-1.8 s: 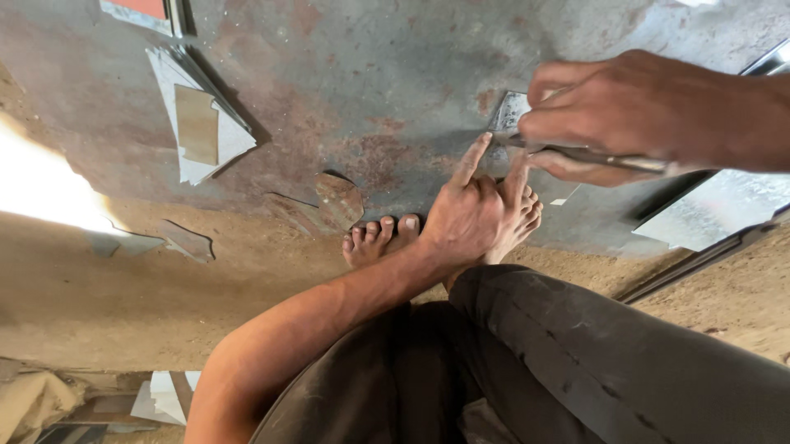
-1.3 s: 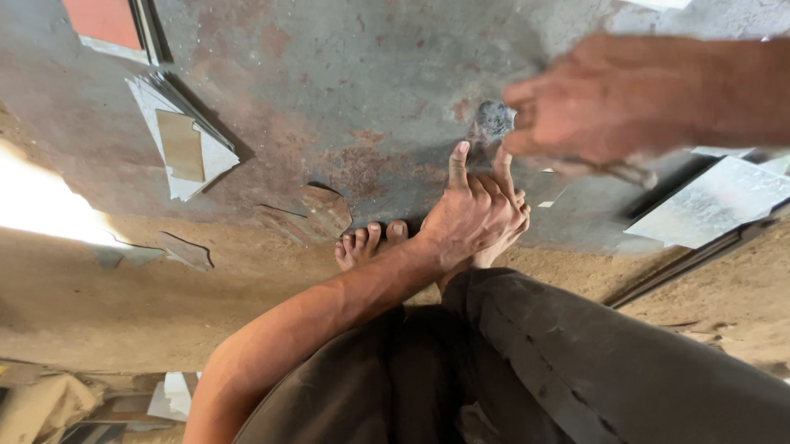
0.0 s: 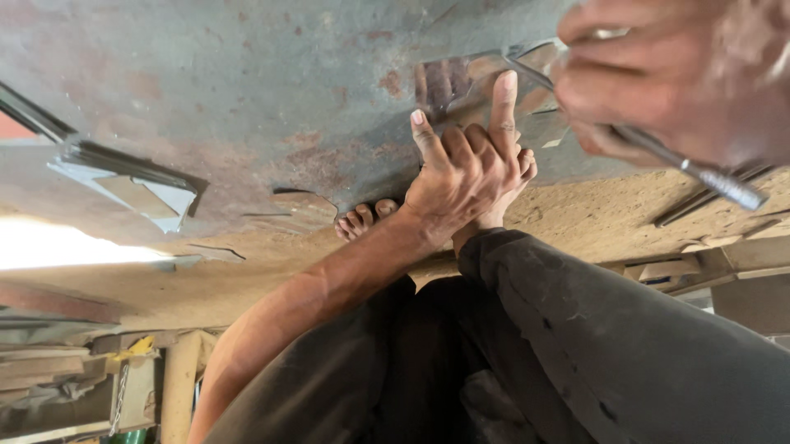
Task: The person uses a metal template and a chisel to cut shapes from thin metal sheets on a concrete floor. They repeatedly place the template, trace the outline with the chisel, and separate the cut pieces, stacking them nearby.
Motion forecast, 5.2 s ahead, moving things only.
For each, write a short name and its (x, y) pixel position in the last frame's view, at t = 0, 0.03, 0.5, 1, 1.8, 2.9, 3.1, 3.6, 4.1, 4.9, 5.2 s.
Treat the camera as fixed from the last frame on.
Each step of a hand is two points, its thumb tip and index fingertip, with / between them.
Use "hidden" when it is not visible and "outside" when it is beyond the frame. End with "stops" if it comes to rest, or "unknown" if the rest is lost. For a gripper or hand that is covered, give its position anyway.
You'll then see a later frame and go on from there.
thin metal chisel: (632, 133) (634, 138) (674, 160) (640, 125) (595, 168) (655, 38) (653, 50) (651, 79) (676, 61) (514, 119) (524, 142)
left hand: (529, 144)/(505, 77) (529, 144)/(505, 78) (520, 130)/(507, 65) (480, 94)/(505, 13) (457, 95)/(515, 30) (474, 126)/(507, 50) (502, 132)/(539, 58) (515, 129)/(565, 69) (516, 126)/(567, 66) (503, 135)/(515, 101) (494, 124)/(486, 104)
right hand: (580, 120)/(605, 104) (586, 122)/(612, 110) (653, 118)/(652, 114) (616, 54)/(597, 75) (591, 124)/(590, 128) (452, 128)/(472, 106) (445, 131)/(475, 102) (440, 141)/(476, 106) (448, 139)/(483, 103) (476, 110)/(498, 93) (477, 105)/(481, 95)

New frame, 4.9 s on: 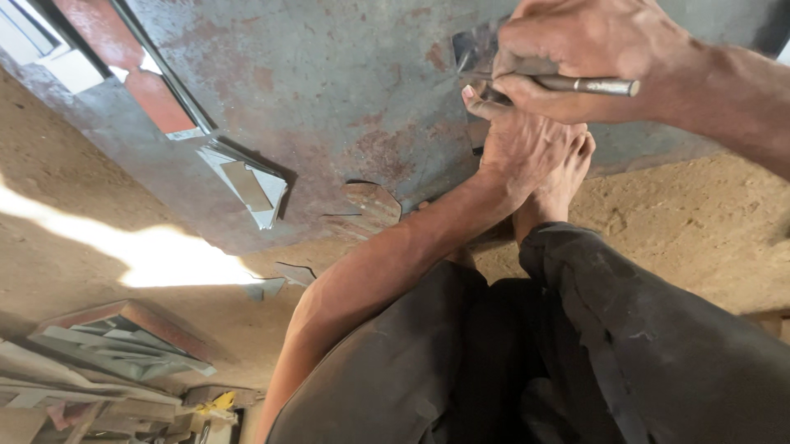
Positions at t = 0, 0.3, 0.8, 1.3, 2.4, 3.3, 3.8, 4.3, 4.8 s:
thin metal chisel: (553, 81) (565, 96) (712, 162) stops
left hand: (562, 143)/(567, 109) (550, 131)/(539, 116) (492, 70)/(490, 24) outside (424, 175)/(401, 158) (428, 183)/(422, 164) (428, 183)/(421, 168) (425, 182)/(416, 164) (427, 179)/(414, 166)
right hand: (520, 94)/(538, 78) (520, 88)/(522, 79) (703, 144)/(687, 128) (641, 37)/(651, 15) (650, 84)/(678, 40) (525, 132)/(531, 105) stops

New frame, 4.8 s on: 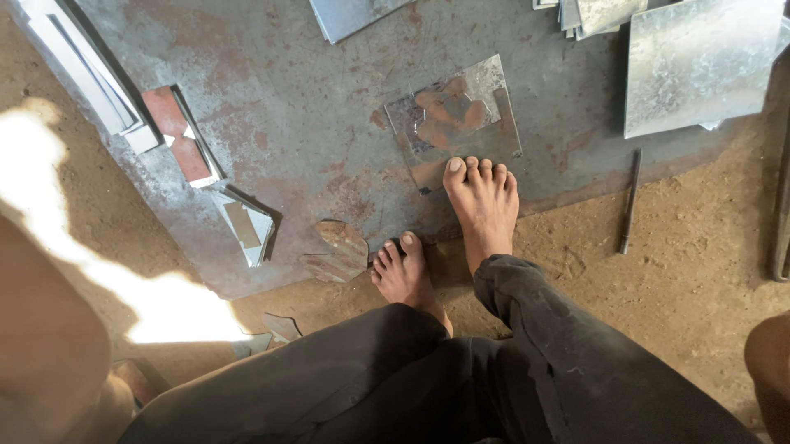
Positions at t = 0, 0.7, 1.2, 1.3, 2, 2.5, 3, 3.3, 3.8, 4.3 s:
left hand: (410, 246)/(399, 236) (404, 209)/(388, 173) (430, 195)/(384, 126) (432, 193)/(385, 122) (426, 191)/(384, 115) stops

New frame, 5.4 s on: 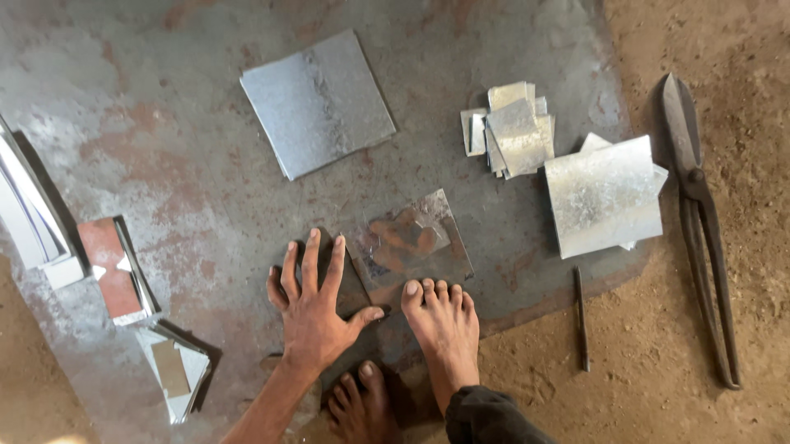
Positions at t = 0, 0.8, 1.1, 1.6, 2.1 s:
left hand: (383, 314)/(339, 242) (383, 309)/(339, 238) (382, 316)/(341, 247) (388, 315)/(343, 246) (357, 257)/(345, 227)
right hand: (423, 303)/(424, 290) (419, 294)/(423, 289) (424, 299)/(428, 295) (533, 285)/(535, 239) (472, 231)/(477, 202)

